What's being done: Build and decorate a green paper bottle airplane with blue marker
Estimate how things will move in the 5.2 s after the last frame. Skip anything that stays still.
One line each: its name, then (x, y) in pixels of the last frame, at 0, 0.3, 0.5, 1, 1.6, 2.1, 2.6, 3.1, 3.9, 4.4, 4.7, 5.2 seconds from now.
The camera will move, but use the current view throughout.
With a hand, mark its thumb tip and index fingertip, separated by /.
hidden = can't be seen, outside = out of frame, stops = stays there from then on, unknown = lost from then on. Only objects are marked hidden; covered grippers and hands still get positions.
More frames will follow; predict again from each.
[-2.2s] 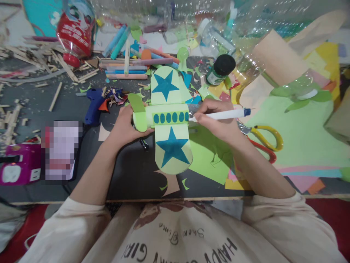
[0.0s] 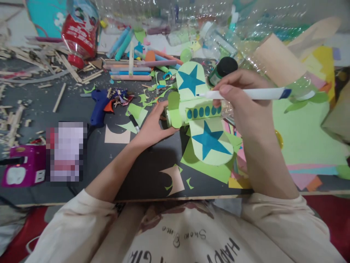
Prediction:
white marker with blue end: (246, 94) (217, 111) (212, 113) (213, 118) (204, 124) (200, 124) (207, 123) (213, 122) (210, 125) (209, 126) (208, 128) (201, 137)
left hand: (178, 127)/(175, 104) (177, 121)/(176, 104) (181, 125)/(177, 104) (180, 127)/(177, 104) (182, 126)/(178, 104) (180, 126)/(176, 105) (181, 126)/(176, 105) (181, 126)/(175, 105) (182, 127)/(176, 104) (179, 128)/(176, 103) stops
right hand: (209, 91)/(213, 96) (186, 111)/(194, 113) (185, 112)/(194, 116) (189, 116)/(194, 119) (184, 123)/(186, 126) (183, 124)/(183, 126) (187, 120)/(191, 126) (191, 117)/(198, 123) (190, 120)/(198, 125) (191, 121)/(196, 126) (191, 122)/(194, 129) (185, 131)/(186, 137)

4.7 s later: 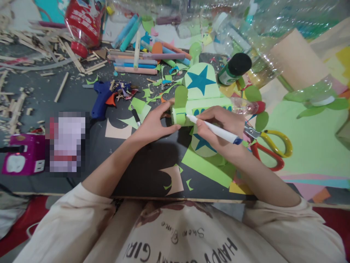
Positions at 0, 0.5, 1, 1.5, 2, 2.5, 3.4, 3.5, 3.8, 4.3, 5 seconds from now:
white marker with blue end: (214, 129) (205, 138) (203, 137) (207, 124) (208, 129) (207, 134) (213, 129) (215, 130) (214, 132) (205, 129) (211, 133)
right hand: (196, 122)/(199, 129) (189, 130)/(190, 137) (188, 132)/(187, 138) (191, 121)/(188, 122) (191, 123)/(187, 126) (189, 128)/(189, 135) (193, 124)/(196, 129) (193, 125)/(198, 133) (194, 126)/(201, 135) (188, 126)/(186, 125) (193, 127)/(195, 134)

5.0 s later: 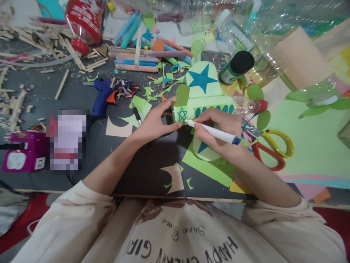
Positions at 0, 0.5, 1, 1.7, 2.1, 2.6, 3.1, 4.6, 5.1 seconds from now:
white marker with blue end: (213, 131) (215, 124) (211, 125) (211, 125) (207, 126) (209, 125) stops
right hand: (194, 125)/(196, 133) (195, 119)/(196, 120) (193, 120)/(191, 121) (193, 121)/(191, 121) (189, 123)/(186, 123) (190, 122)/(186, 121) (190, 123)/(187, 124) stops

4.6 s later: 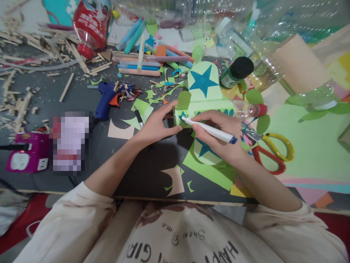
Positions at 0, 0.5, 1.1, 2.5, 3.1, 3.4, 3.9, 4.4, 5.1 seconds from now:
white marker with blue end: (211, 130) (211, 129) (213, 130) (216, 128) (216, 129) (211, 134) (209, 137) (212, 135) (216, 130)
right hand: (192, 126)/(189, 127) (193, 125)/(190, 127) (194, 124)/(192, 127) (195, 123)/(197, 129) (196, 124)/(198, 129) (192, 129)/(191, 133) (191, 130)/(191, 136) (193, 129)/(192, 134) (198, 124)/(198, 129)

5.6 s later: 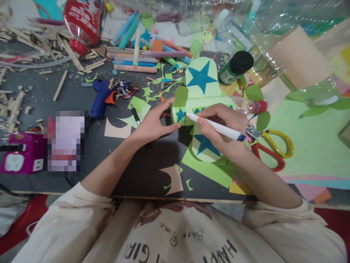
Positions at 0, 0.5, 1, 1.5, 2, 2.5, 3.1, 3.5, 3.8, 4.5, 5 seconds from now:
green paper bottle airplane: (206, 110) (206, 110) (206, 110) (206, 110) (206, 110) (206, 110) (206, 110) (206, 110) (206, 110) (202, 79) (192, 76)
white marker with blue end: (216, 126) (215, 126) (217, 126) (213, 131) (213, 131) (213, 131) (215, 132) (216, 131) (216, 131) (246, 108) (220, 103)
left hand: (182, 126)/(179, 99) (182, 126)/(180, 100) (184, 125)/(181, 99) (183, 126)/(179, 99) (184, 125)/(181, 99) (183, 126)/(180, 99) (184, 125)/(180, 99) (184, 125)/(180, 99) (184, 125)/(180, 99) (177, 113)/(161, 81) (187, 129)/(187, 103)
right hand: (196, 120)/(196, 125) (195, 120)/(196, 124) (196, 119)/(198, 124) (194, 125)/(194, 132) (194, 125)/(195, 131) (193, 124)/(193, 131) (195, 124)/(197, 133) (196, 125)/(199, 134) (196, 124)/(199, 133) (225, 105)/(225, 85) (197, 108)/(213, 81)

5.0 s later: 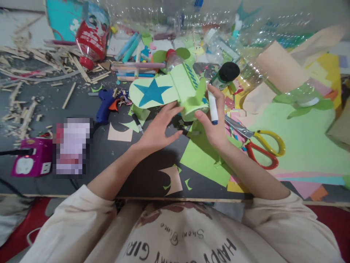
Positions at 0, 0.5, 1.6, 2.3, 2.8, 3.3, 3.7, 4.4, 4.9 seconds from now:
green paper bottle airplane: (186, 84) hidden (166, 119) (166, 117) stops
white marker with blue end: (213, 107) hidden (206, 109) (244, 128) (216, 138) (215, 137) (220, 137) (224, 138) (222, 140)
left hand: (184, 131)/(184, 108) (166, 119)/(170, 120) (175, 132)/(184, 126) (180, 136)/(188, 126) (179, 138)/(191, 127) (179, 137)/(192, 127) (178, 136)/(190, 127) stops

